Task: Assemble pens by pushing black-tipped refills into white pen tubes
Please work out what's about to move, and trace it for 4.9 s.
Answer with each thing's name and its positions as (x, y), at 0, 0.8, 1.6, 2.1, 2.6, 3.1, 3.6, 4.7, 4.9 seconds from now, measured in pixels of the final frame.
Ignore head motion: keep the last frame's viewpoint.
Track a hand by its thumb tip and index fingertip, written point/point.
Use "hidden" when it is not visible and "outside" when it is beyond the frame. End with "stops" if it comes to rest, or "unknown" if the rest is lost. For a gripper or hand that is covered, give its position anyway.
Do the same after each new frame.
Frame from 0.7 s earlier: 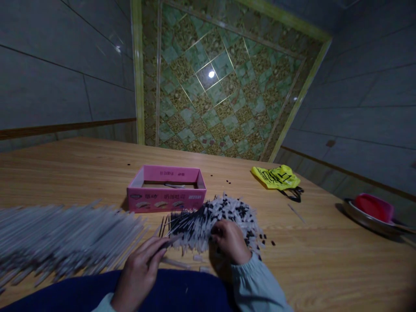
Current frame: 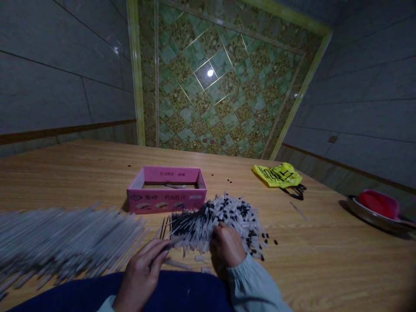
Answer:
translucent white pen tube: (164, 248) (175, 248) (175, 249) (175, 250) (175, 251) (177, 251) (176, 251) (155, 241) (154, 241)
left hand: (167, 252)/(172, 243) (171, 258)/(178, 246) (171, 259)/(179, 248) (170, 260)/(179, 248) (171, 260)/(181, 249) (170, 260)/(180, 250) (170, 260)/(180, 250) (164, 243)/(158, 234) (163, 243)/(158, 235)
right hand: (218, 241)/(215, 238) (198, 242)/(199, 238) (196, 245)/(195, 241) (197, 245)/(194, 243) (196, 246)/(193, 246) (197, 243)/(198, 255) (194, 246)/(195, 248) (203, 256)/(200, 253) (202, 260)/(197, 258)

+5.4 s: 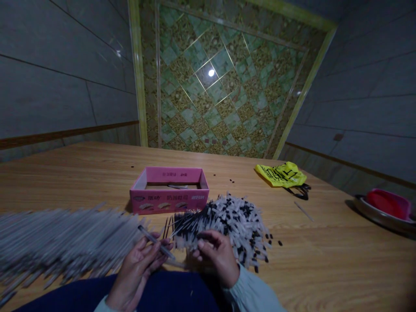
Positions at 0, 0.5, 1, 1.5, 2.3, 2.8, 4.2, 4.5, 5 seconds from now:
translucent white pen tube: (157, 243) (155, 245) (161, 250) (160, 252) (161, 251) (184, 187) hidden hidden hidden
translucent white pen tube: hidden hidden hidden hidden hidden hidden (160, 243) (161, 243) (168, 228)
translucent pen cap: (197, 246) (187, 252) (185, 256) (184, 259) (184, 255) hidden hidden hidden hidden
left hand: (164, 243)/(159, 235) (166, 244)/(158, 241) (169, 247)/(162, 249) (173, 250)/(160, 255) (173, 249)/(165, 251) (135, 242)/(137, 232) (167, 243)/(166, 241) (169, 244)/(166, 242) (172, 230)/(172, 229)
right hand: (198, 242)/(198, 239) (187, 257)/(195, 253) (184, 258)/(191, 257) (185, 261)/(194, 259) (189, 255)/(193, 253) (201, 190)/(201, 189) (213, 260)/(211, 259) (209, 256)/(208, 254) (191, 251)/(191, 252)

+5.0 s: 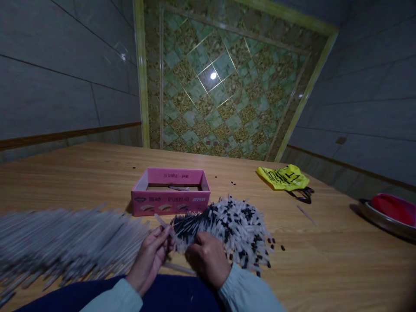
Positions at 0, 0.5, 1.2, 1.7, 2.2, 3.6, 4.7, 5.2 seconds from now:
translucent white pen tube: (169, 231) (170, 237) (171, 241) (167, 239) (169, 239) stops
left hand: (173, 232)/(173, 232) (171, 241)/(168, 234) (175, 246)/(173, 240) (167, 243)/(167, 238) (168, 244)/(168, 238) (171, 244)/(171, 238) (177, 241)/(173, 240) (177, 242)/(175, 242)
right hand: (192, 255)/(192, 256) (222, 249)/(218, 243) (216, 258)/(214, 255) (215, 242)/(212, 240) (211, 272)/(210, 271) (217, 234)/(212, 226) (193, 250)/(194, 245) (196, 249)/(196, 243)

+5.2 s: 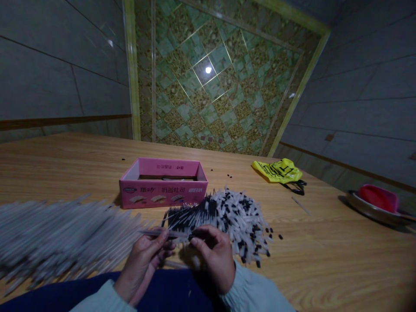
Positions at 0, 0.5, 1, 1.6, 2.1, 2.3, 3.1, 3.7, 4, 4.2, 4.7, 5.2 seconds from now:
translucent white pen tube: (165, 233) (166, 235) (167, 236) (167, 236) (167, 236) (168, 236) (168, 233) (178, 242) (178, 243) (178, 244) (179, 244) (182, 249)
translucent pen cap: hidden hidden hidden hidden hidden hidden (209, 221) (199, 228) (197, 232) (197, 234) (197, 238) (198, 243)
left hand: (173, 233)/(170, 234) (173, 233)/(170, 237) (177, 235)/(174, 238) (176, 235)/(172, 237) (176, 235)/(172, 237) (176, 235)/(170, 236) (177, 240)/(181, 230) (180, 243)/(185, 240) (181, 245)/(187, 245) (181, 247)/(186, 244) (174, 250)/(182, 244) (173, 256)/(185, 248)
right hand: (193, 240)/(193, 234) (194, 243)/(192, 239) (194, 237)/(194, 248) (193, 238)/(193, 249) (192, 241)/(193, 255) (200, 232)/(201, 249) (212, 218)/(211, 215) (205, 225)/(204, 222) (205, 229)/(200, 227) (204, 230)/(199, 231) (202, 232)/(204, 246) (201, 234)/(209, 249)

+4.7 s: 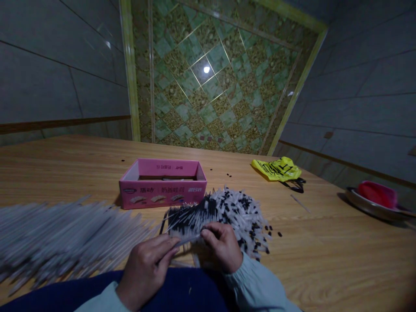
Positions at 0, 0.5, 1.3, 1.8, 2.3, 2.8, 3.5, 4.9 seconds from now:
translucent white pen tube: (179, 243) (182, 248) (180, 244) (180, 245) (192, 183) (172, 177) hidden hidden
left hand: (174, 249)/(182, 242) (174, 254)/(185, 246) (179, 247)/(187, 244) (177, 249)/(184, 244) (156, 224)/(156, 210) (143, 235)/(140, 235) (142, 225)/(143, 225) (136, 226)/(153, 212)
right hand: (201, 231)/(204, 244) (201, 233)/(209, 246) (203, 235)/(199, 239) (198, 232)/(203, 241) (211, 181)/(209, 183) (183, 176)/(182, 180) (189, 242)/(191, 236) (207, 231)/(204, 232)

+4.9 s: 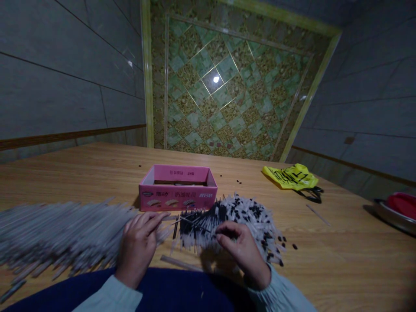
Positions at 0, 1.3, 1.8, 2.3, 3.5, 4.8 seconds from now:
translucent white pen tube: (158, 220) (168, 228) (168, 224) (165, 224) (184, 239) (186, 243)
left hand: (153, 227)/(168, 215) (162, 239)/(181, 228) (168, 229)/(176, 221) (168, 226)/(171, 217) (174, 246)/(188, 237) (183, 252)/(193, 240)
right hand: (218, 236)/(216, 237) (223, 239)/(221, 243) (222, 228)/(219, 222) (242, 245)/(243, 244) (205, 239)/(201, 239) (204, 241)/(204, 237)

